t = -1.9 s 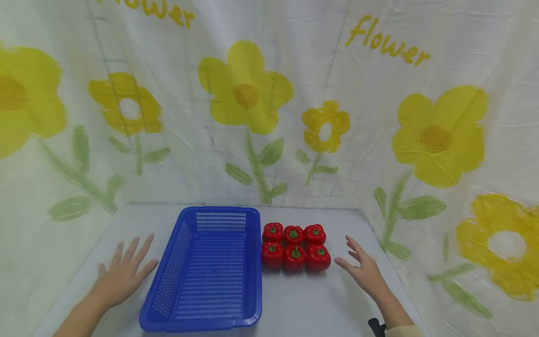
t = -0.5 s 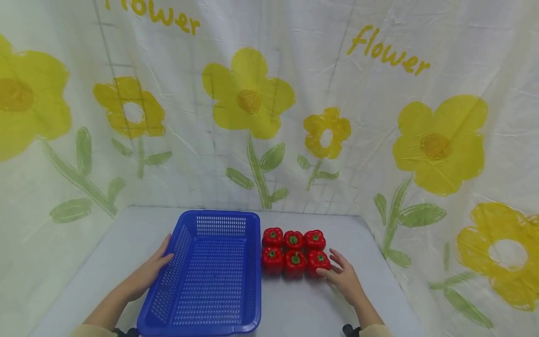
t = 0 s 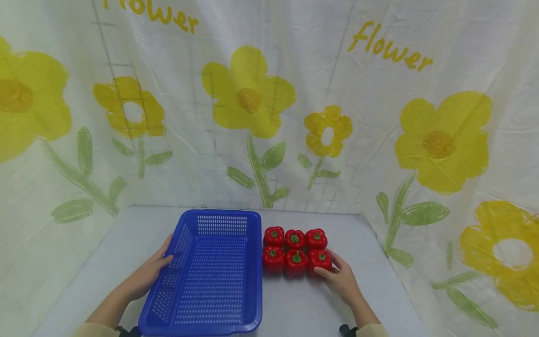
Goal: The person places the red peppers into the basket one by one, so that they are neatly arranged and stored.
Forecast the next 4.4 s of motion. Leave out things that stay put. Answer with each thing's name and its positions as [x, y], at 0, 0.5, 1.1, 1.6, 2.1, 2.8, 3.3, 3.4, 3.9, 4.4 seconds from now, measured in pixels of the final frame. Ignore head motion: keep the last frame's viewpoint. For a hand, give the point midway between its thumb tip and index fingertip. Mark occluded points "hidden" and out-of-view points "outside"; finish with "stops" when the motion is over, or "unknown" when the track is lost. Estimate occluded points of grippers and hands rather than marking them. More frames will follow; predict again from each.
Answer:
red bell pepper: [319, 262] [321, 261] [326, 259] [326, 251] [326, 247] [321, 241] [318, 238] [317, 238] [313, 234] [308, 231]
right hand: [317, 257] [318, 256] [324, 254] [323, 248] [323, 242] [317, 236] [315, 232] [314, 232] [310, 230] [305, 225]

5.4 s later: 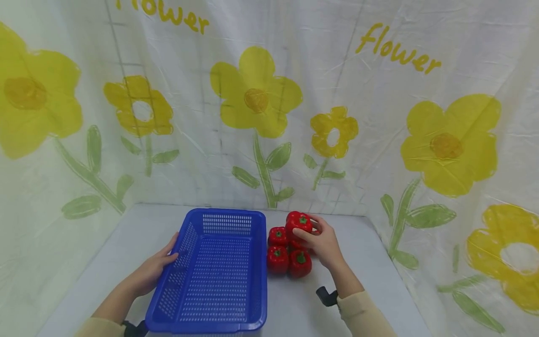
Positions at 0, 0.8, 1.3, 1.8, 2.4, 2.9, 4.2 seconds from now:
red bell pepper: [299, 226] [290, 222] [284, 221] [277, 219] [269, 215] [261, 213] [239, 210]
right hand: [297, 222] [288, 218] [283, 216] [275, 213] [267, 210] [259, 206] [237, 204]

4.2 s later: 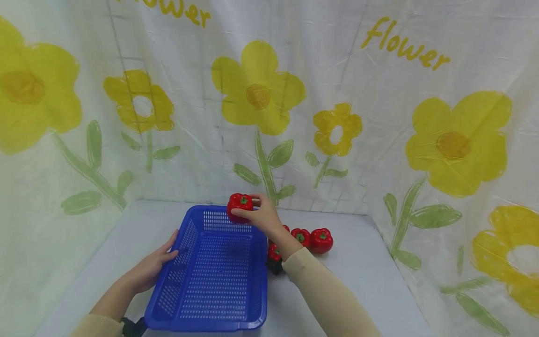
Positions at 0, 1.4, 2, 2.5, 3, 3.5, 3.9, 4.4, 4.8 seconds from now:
red bell pepper: [240, 208] [216, 212] [208, 215] [203, 219] [201, 221] [203, 225] [204, 229] stops
right hand: [238, 202] [214, 208] [206, 210] [201, 213] [198, 216] [200, 221] [200, 225] [202, 219] [202, 217]

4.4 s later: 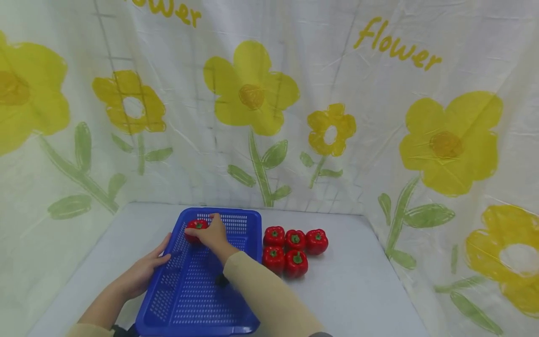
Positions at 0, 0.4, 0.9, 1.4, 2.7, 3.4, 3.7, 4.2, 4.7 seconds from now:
right hand: [196, 222] [196, 219] [200, 217] [211, 218] [246, 219] [266, 228] [273, 232] [288, 237] [296, 247]

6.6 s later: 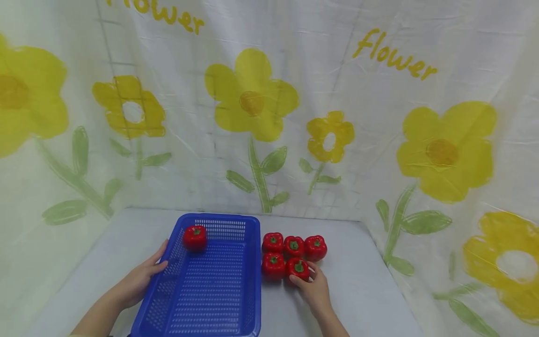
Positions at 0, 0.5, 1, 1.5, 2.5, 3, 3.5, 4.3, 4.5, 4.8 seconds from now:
red bell pepper: [298, 271] [301, 266] [300, 261] [294, 249] [271, 237] [259, 229] [248, 223] [230, 218] [228, 219] [224, 220]
right hand: [296, 268] [300, 262] [299, 255] [294, 245] [270, 232] [258, 224] [248, 219] [229, 213] [226, 213] [223, 216]

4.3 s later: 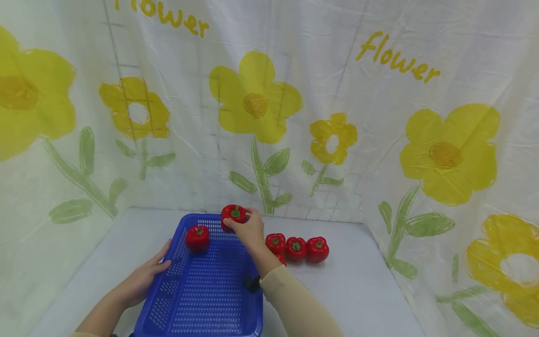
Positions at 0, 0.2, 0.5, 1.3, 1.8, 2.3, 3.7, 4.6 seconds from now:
red bell pepper: [233, 218] [231, 219] [227, 220] [222, 227] [221, 231] [221, 236] [221, 242] [221, 242]
right hand: [231, 213] [229, 214] [226, 216] [218, 222] [216, 228] [218, 233] [220, 227] [239, 227]

